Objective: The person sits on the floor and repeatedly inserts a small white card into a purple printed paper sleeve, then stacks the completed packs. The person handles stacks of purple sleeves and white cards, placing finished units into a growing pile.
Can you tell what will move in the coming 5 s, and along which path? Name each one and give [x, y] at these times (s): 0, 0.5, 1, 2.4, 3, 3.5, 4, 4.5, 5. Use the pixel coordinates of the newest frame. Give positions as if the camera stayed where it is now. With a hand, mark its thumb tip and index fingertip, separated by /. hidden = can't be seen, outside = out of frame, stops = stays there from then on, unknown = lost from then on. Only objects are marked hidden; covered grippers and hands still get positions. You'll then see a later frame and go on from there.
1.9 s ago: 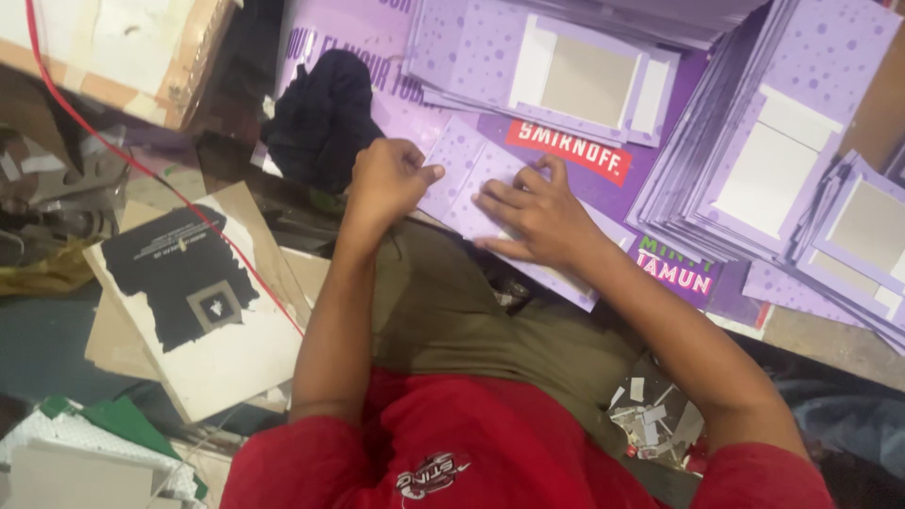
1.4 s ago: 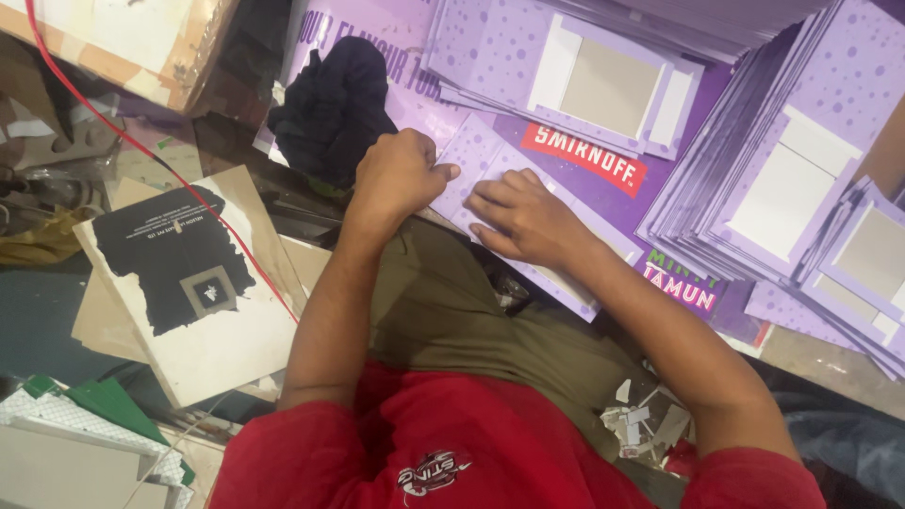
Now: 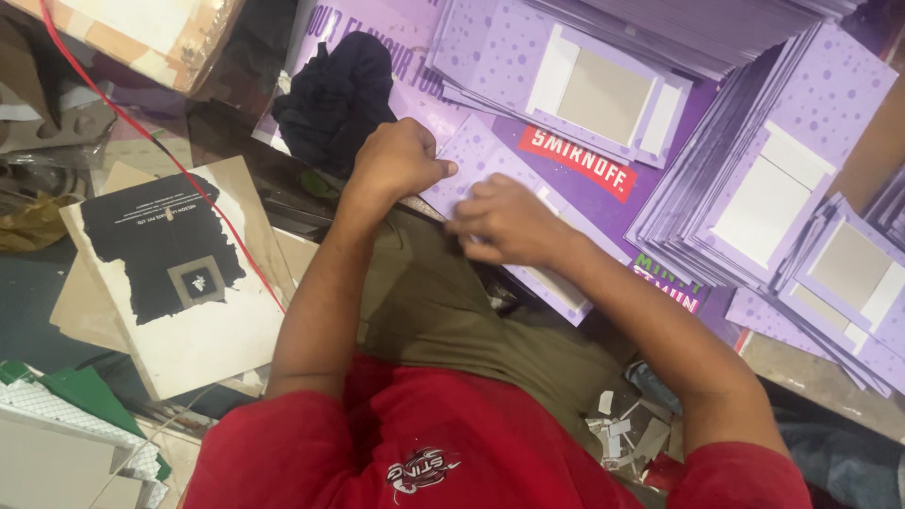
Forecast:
black cloth: [334, 103] [334, 103] [334, 103] [350, 113] [329, 58] [401, 134] [470, 146] [296, 102] [496, 182]
purple dotted sleeve with grey panel: [523, 218] [543, 231] [550, 236] [566, 62] stops
purple dotted sleeve with white panel: [800, 147] [800, 147] [800, 147] [854, 166] [592, 209] [513, 202] [406, 131] [428, 136] [421, 148]
left hand: [454, 172]/[425, 174] [489, 208]/[491, 186] [468, 195]/[468, 172] [460, 61]/[430, 26] [369, 81]/[350, 27] [459, 174]/[449, 146] [518, 178]/[526, 141] [355, 127]/[274, 82] [540, 209]/[523, 160]
right hand: [468, 246]/[453, 220] [477, 245]/[479, 209] [481, 249]/[484, 214] [805, 234]/[828, 230] [643, 297]/[588, 246] [610, 230]/[587, 221] [566, 199]/[547, 192] [520, 190]/[546, 175] [523, 201]/[509, 213]

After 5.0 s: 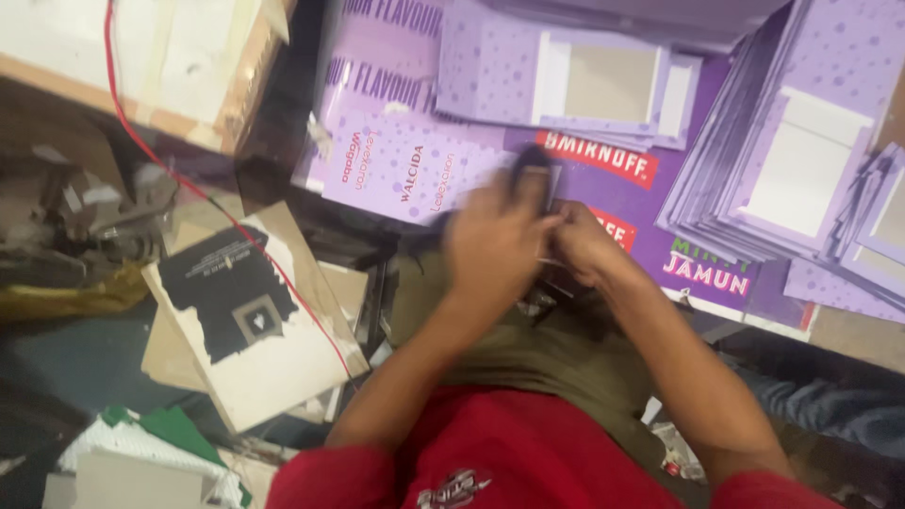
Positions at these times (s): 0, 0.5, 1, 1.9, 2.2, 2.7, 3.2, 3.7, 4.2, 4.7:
black cloth: [502, 201] [303, 144] [501, 210] [350, 160] stops
purple dotted sleeve with white panel: [431, 175] [499, 178] [508, 226] [520, 208] [559, 233] [515, 221] [512, 216] [522, 225] [518, 216] [512, 216]
left hand: [548, 222]/[526, 177] [325, 149]/[309, 129] [538, 219]/[548, 187] [459, 188]/[403, 125] [544, 271]/[546, 213] [430, 195]/[419, 173] [434, 195]/[422, 173] [454, 197]/[452, 176] [461, 165]/[460, 145] [446, 178]/[437, 165]
right hand: [540, 215]/[527, 228] [583, 224]/[573, 230] [616, 269]/[590, 244] [518, 281]/[497, 228] [525, 291]/[508, 240] [512, 280]/[497, 251] [510, 278]/[496, 259] [510, 275]/[500, 245] [516, 249]/[514, 217] [528, 235]/[519, 212]

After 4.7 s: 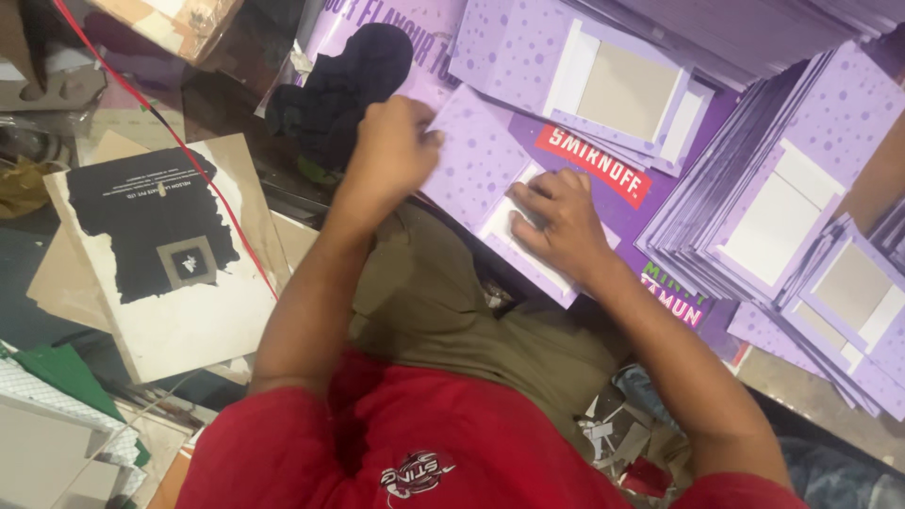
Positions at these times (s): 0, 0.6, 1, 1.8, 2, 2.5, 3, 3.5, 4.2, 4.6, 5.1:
purple dotted sleeve with white panel: [512, 192] [507, 194] [518, 200] [506, 193] [506, 196] [515, 192] [533, 212] [508, 198] [527, 210] stops
left hand: [443, 137]/[436, 121] [431, 144]/[416, 133] [446, 145]/[437, 138] [423, 149]/[407, 149] [423, 150]/[408, 147] [439, 141]/[424, 142] [472, 165]/[463, 160] [442, 149]/[436, 146] [473, 151]/[468, 148] [488, 150]/[480, 144] [491, 150]/[487, 145]
right hand: [516, 216]/[511, 190] [523, 206]/[517, 181] [520, 203]/[509, 177] [527, 192]/[520, 169] [525, 194]/[518, 173] [532, 175]/[526, 159] [530, 186]/[523, 171] [521, 200]/[515, 186] [524, 215]/[518, 199] [525, 227]/[517, 211] [518, 235]/[507, 217]

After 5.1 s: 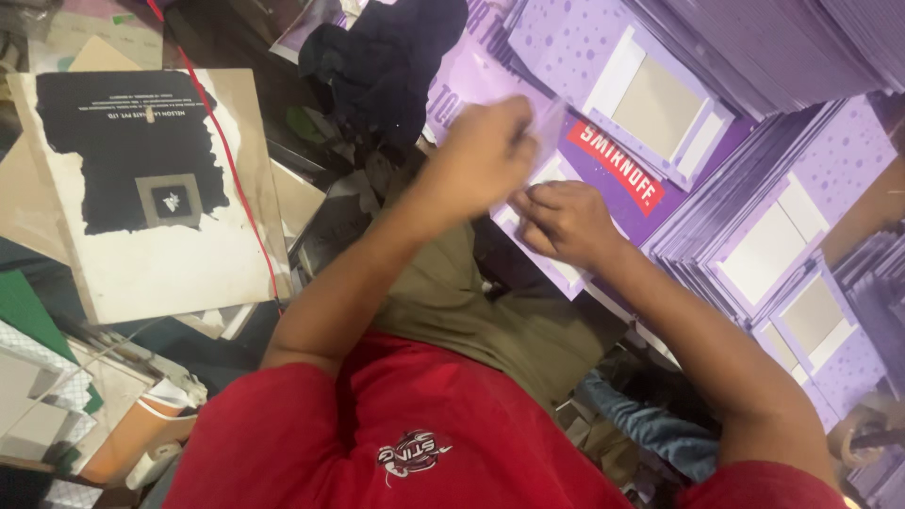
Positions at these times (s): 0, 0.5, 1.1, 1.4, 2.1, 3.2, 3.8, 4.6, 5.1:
purple dotted sleeve with white panel: [546, 209] [537, 198] [535, 191] [530, 192] [531, 199] [515, 198] [529, 191] [516, 194] [518, 203]
left hand: [527, 140]/[521, 134] [494, 131]/[489, 124] [486, 125]/[472, 113] [500, 167]/[473, 105] [475, 137]/[458, 119] [463, 114]/[437, 97] [465, 133]/[431, 118] [451, 160]/[429, 112] [450, 146]/[438, 103]
right hand: [524, 230]/[518, 210] [515, 243]/[499, 213] [499, 248]/[494, 212] [496, 250]/[488, 222] [496, 216]/[501, 176] [498, 160]/[497, 129] [506, 147]/[510, 117] [483, 170]/[477, 146] [458, 202]/[448, 172]

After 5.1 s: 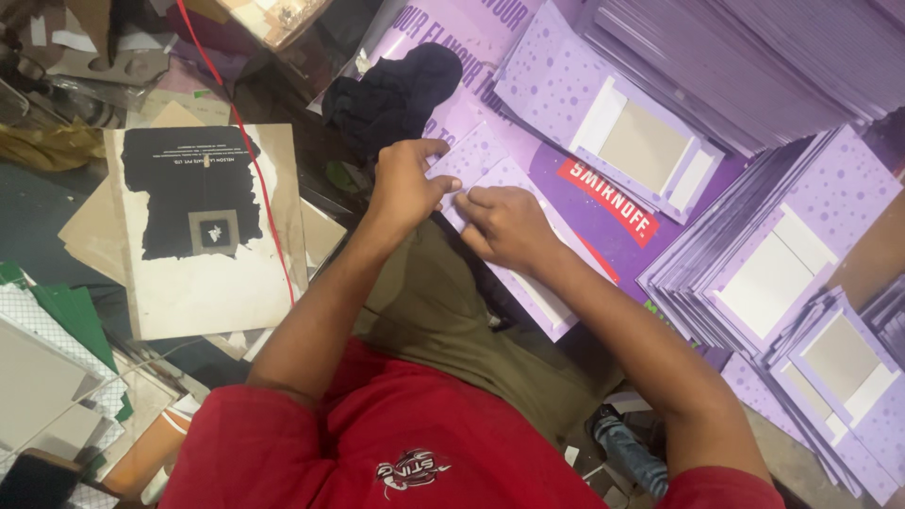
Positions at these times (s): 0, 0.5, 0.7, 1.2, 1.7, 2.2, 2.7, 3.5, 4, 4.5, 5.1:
purple dotted sleeve with white panel: [520, 230] [525, 234] [526, 233] [527, 236] [529, 238] [525, 234] [526, 237] [534, 237] [629, 118] [620, 124] [620, 124]
purple dotted sleeve with white panel: [803, 232] [803, 232] [803, 232] [803, 232] [803, 232] [803, 232] [803, 232] [803, 232] [803, 232] [822, 257] [866, 285]
left hand: [457, 181]/[448, 146] [460, 193]/[444, 166] [459, 184]/[443, 164] [458, 180]/[442, 160] [456, 182]/[442, 166] [457, 179]/[443, 158] [457, 187]/[440, 165] [458, 183]/[457, 164] [555, 88]/[557, 52] [513, 97]/[502, 68] [503, 95]/[499, 74]
right hand: [465, 230]/[456, 203] [457, 243]/[450, 207] [458, 242]/[452, 214] [460, 245]/[453, 215] [459, 243]/[450, 217] [462, 247]/[453, 230] [515, 182]/[510, 165] [524, 193]/[523, 167] [766, 307]/[837, 313] [739, 286]/[833, 303] [845, 332]/[827, 309]

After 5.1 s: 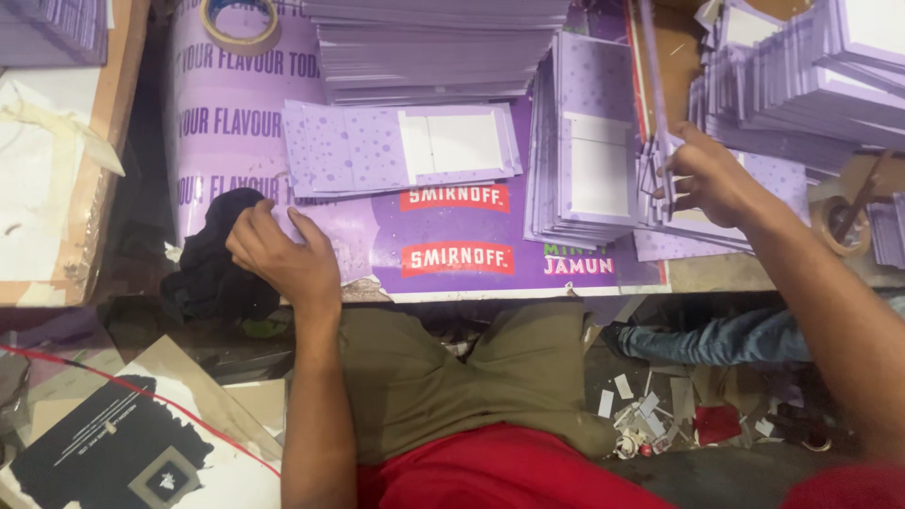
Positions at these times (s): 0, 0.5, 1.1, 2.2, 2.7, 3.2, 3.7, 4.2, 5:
black cloth: [218, 266] [218, 266] [253, 248] [228, 307] [404, 281] [249, 260] [248, 282] stops
purple dotted sleeve with white panel: [656, 106] [694, 112] [545, 265] [467, 233] [412, 291] [444, 272] [445, 263] [445, 269] [453, 262]
left hand: [293, 212]/[274, 203] [576, 241]/[555, 205] [306, 269]/[248, 242] [257, 319]/[227, 292] [434, 287]/[420, 254] [322, 249]/[261, 227] [399, 265]/[345, 247] [392, 266]/[343, 244] [399, 258]/[364, 249]
right hand: [671, 151]/[657, 137] [709, 144]/[662, 138] [640, 254]/[553, 265] [558, 262]/[542, 254] [517, 279]/[486, 274] [562, 290]/[520, 277] [466, 318]/[439, 275] [454, 306]/[434, 271] [454, 274]/[439, 262]

